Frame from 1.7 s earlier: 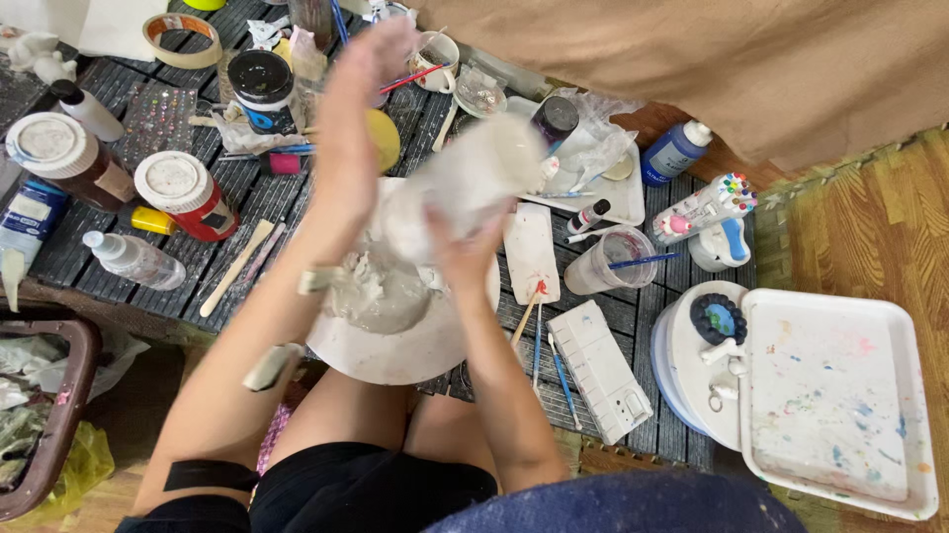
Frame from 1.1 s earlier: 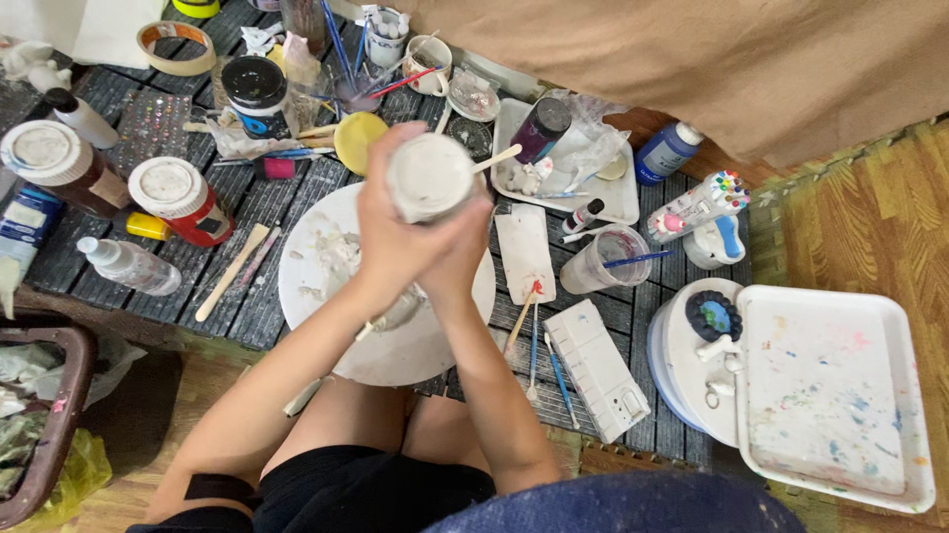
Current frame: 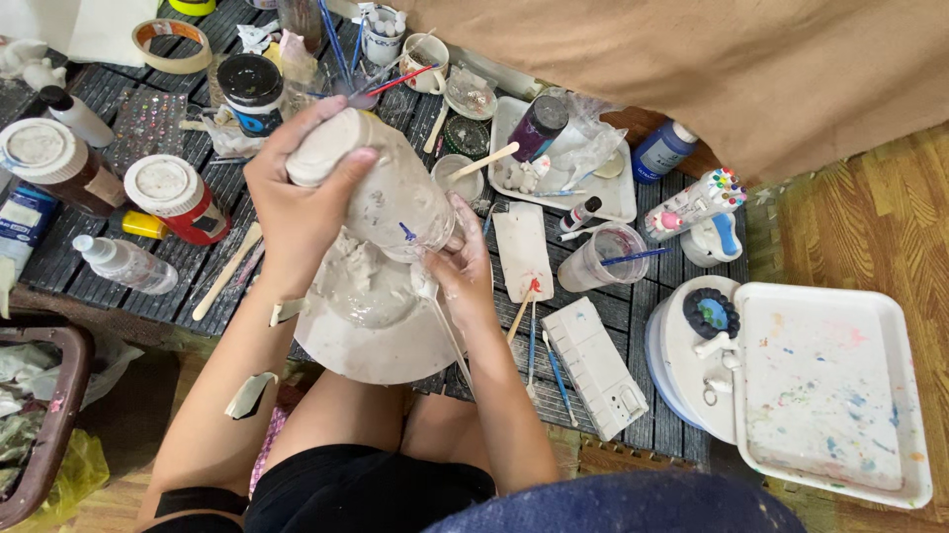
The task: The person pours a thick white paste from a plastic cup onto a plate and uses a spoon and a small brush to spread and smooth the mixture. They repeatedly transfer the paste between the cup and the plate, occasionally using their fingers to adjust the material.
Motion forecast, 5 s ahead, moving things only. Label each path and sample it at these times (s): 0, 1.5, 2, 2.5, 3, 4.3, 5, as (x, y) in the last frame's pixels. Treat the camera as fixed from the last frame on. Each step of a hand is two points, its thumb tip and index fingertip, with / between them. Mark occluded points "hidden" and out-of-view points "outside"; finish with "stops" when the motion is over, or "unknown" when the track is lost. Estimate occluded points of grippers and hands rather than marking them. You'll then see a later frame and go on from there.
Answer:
tall paste-smeared plastic cup: (380, 187) (309, 190) (277, 188) (285, 199) (325, 202) (318, 205) (364, 226)
long white plastic spoon: (445, 329) (443, 329) (438, 322) (466, 300) (457, 286) (417, 264) hidden
left hand: (367, 153)/(339, 109) (233, 121)/(270, 91) (172, 99)/(262, 105) (198, 108)/(276, 113) (231, 121)/(305, 127) (227, 121)/(286, 127) (256, 143)/(320, 137)
right hand: (421, 256)/(454, 197) (441, 265)/(442, 239) (445, 350)/(460, 329) (481, 332)/(482, 311) (487, 322)/(485, 299) (461, 314)/(456, 290) (370, 285)/(376, 241)

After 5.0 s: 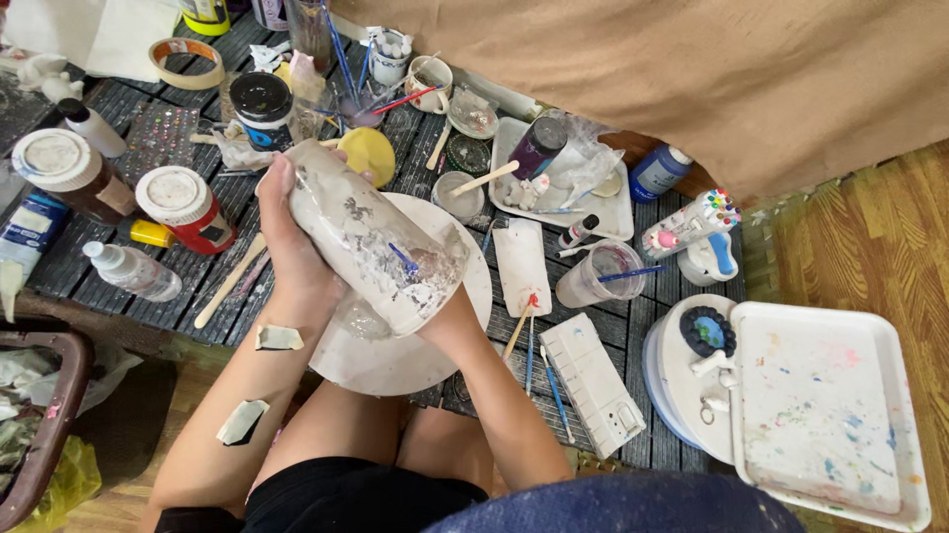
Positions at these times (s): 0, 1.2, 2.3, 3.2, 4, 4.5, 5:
tall paste-smeared plastic cup: (371, 240) (365, 237) (291, 238) (304, 312) (306, 306) (282, 279) (346, 244)
long white plastic spoon: hidden hidden (458, 319) (441, 307) (447, 309) (440, 332) (440, 320)
left hand: (272, 160)/(331, 155) (271, 154)/(314, 145) (182, 165)/(267, 162) (222, 258)/(295, 246) (230, 254)/(272, 239) (218, 242)/(245, 226) (315, 199)/(318, 182)
right hand: (373, 297)/(381, 255) (400, 298)/(392, 289) (471, 342)/(464, 317) (443, 334)/(449, 309) (456, 340)/(463, 312) (463, 360)/(461, 341) (410, 311)/(405, 291)

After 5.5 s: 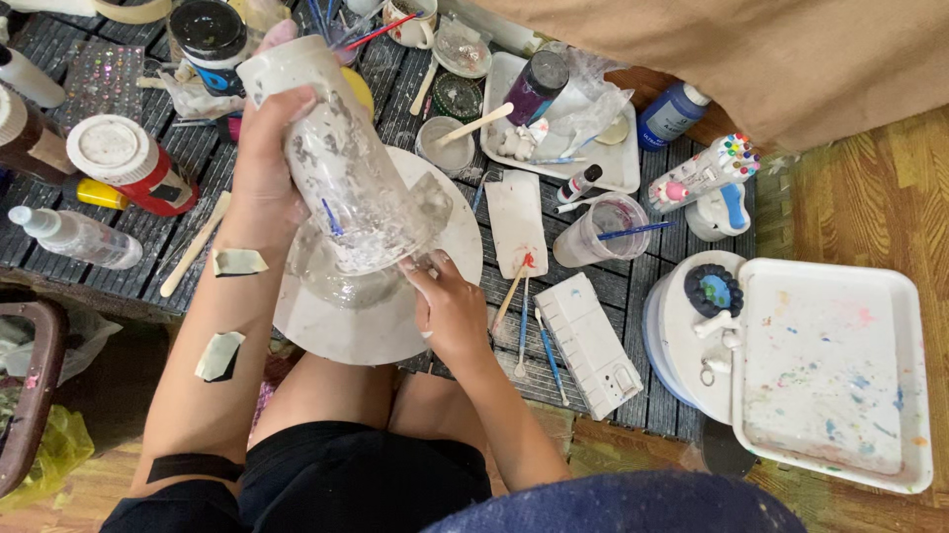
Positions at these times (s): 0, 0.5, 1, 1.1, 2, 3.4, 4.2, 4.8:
tall paste-smeared plastic cup: (338, 160) (305, 132) (329, 145) (326, 148) (195, 256) (207, 267) (227, 266) (204, 273)
long white plastic spoon: (423, 266) (421, 253) (413, 269) (402, 276) (480, 257) (467, 254) (481, 271) (490, 219)
left hand: (299, 95)/(287, 20) (264, 83)/(271, 19) (282, 109)/(261, 18) (279, 108)/(261, 14) (74, 228)/(140, 179) (86, 233)/(153, 190) (108, 223)/(181, 192) (78, 234)/(148, 194)
right hand: (421, 285)/(401, 258) (446, 279)/(424, 248) (424, 286)/(405, 254) (419, 291)/(400, 262) (482, 278)/(481, 247) (475, 278)/(471, 247) (479, 296)/(482, 268) (480, 268)/(487, 244)

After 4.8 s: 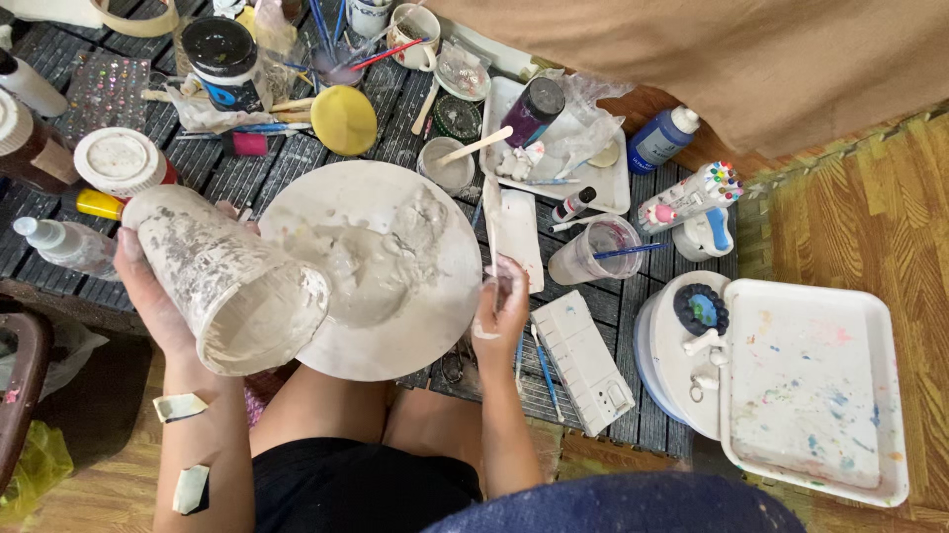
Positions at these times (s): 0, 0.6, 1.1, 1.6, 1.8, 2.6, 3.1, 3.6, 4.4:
tall paste-smeared plastic cup: (225, 278) (233, 281) (248, 277) (238, 278) (241, 299) (266, 287) (261, 286) (269, 284) (308, 287)
long white plastic spoon: (494, 237) (456, 253) (460, 267) stops
small blue-handled brush: (520, 352) (520, 352) (520, 352) (520, 352) (520, 352) (520, 352) (538, 328) (539, 330) (431, 336)
left hand: (111, 236)/(176, 199) (123, 232)/(205, 209) (137, 238)/(199, 206) (149, 276)/(194, 211) (130, 326)/(190, 234) (154, 304)/(219, 234) (169, 288)/(222, 228) (188, 282)/(244, 229) (215, 241)/(264, 216)
right hand: (487, 284)/(495, 262) (450, 305)/(457, 273) (377, 353)/(355, 334) (501, 349)/(491, 333) (577, 361)/(577, 346) (546, 353)/(553, 340) (530, 339)/(544, 316) (541, 333)/(550, 327) (474, 358)/(479, 340)

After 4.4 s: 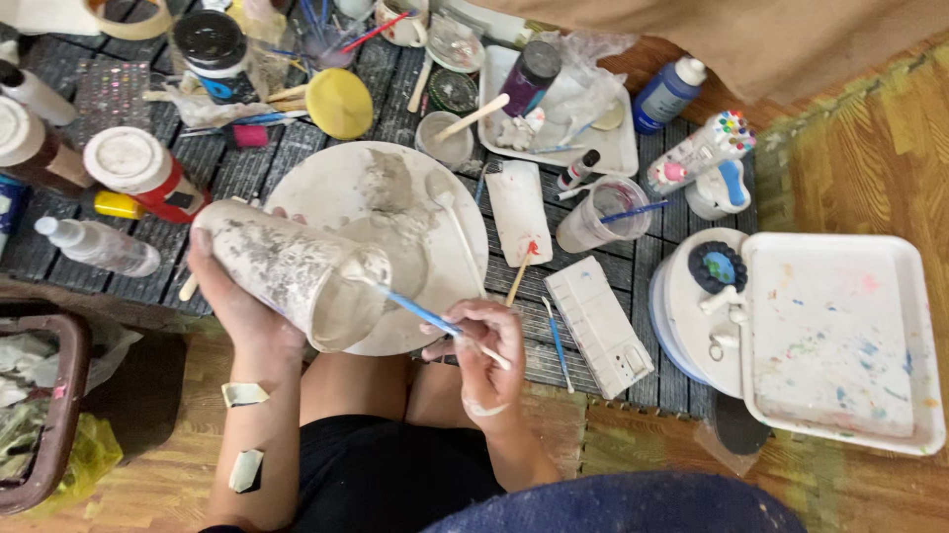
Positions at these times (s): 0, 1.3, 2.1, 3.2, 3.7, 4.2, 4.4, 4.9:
tall paste-smeared plastic cup: (294, 274) (315, 281) (341, 266) (274, 226) (278, 212) (281, 209) (280, 209) (231, 241)
small blue-handled brush: (424, 314) hidden hidden hidden (405, 290) (433, 275) (444, 273) (472, 280)
left hand: (188, 236)/(241, 206) (205, 233)/(256, 191) (257, 214)/(287, 170) (208, 187)/(219, 134) (194, 168)/(186, 127) (202, 170)/(191, 135) (200, 180)/(189, 148) (129, 241)/(142, 181)
right hand: (467, 334)/(470, 315) (343, 327)/(344, 288) (362, 295)/(364, 272) (388, 308)/(381, 306) (402, 297)/(399, 274) (439, 290)/(439, 269) (451, 289)/(451, 269) (480, 299)/(480, 278)

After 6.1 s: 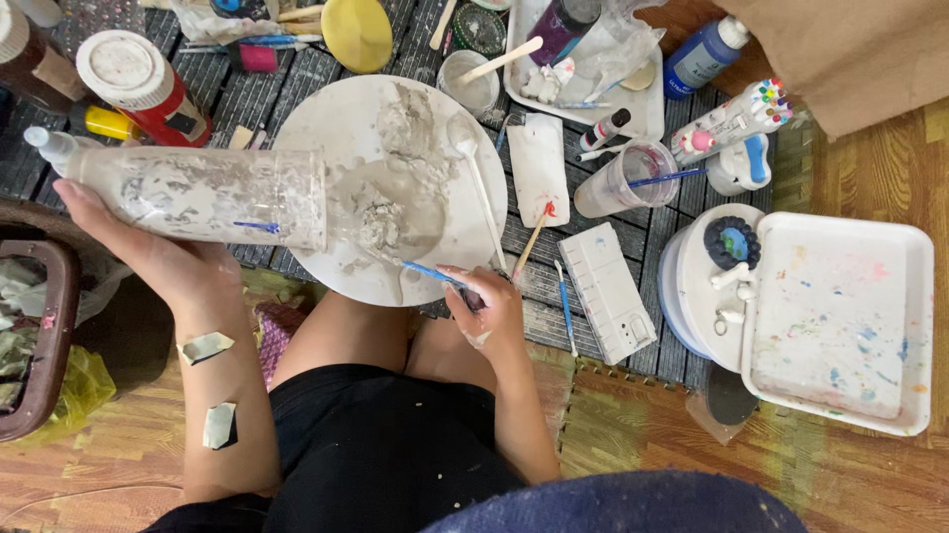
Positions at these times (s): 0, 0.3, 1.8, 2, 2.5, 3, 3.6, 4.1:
tall paste-smeared plastic cup: (205, 195) (217, 204) (243, 230) (249, 227) (252, 234) (256, 238) (240, 241) (247, 241)
small blue-handled brush: (427, 271) (424, 269) (460, 279) (451, 314) (449, 284) (459, 274) (472, 270) (473, 258)
left hand: (70, 214)/(85, 153) (86, 193)/(105, 153) (113, 190)/(177, 164) (125, 187)/(193, 163) (132, 188)/(206, 163) (140, 190)/(207, 165) (120, 191)/(191, 167) (142, 188)/(221, 169)
right hand: (448, 291)/(442, 268) (445, 285)/(441, 266) (483, 297)/(478, 276) (476, 326)/(466, 308) (474, 304)/(463, 286) (476, 295)/(468, 278) (491, 296)/(490, 272) (486, 290)/(486, 261)

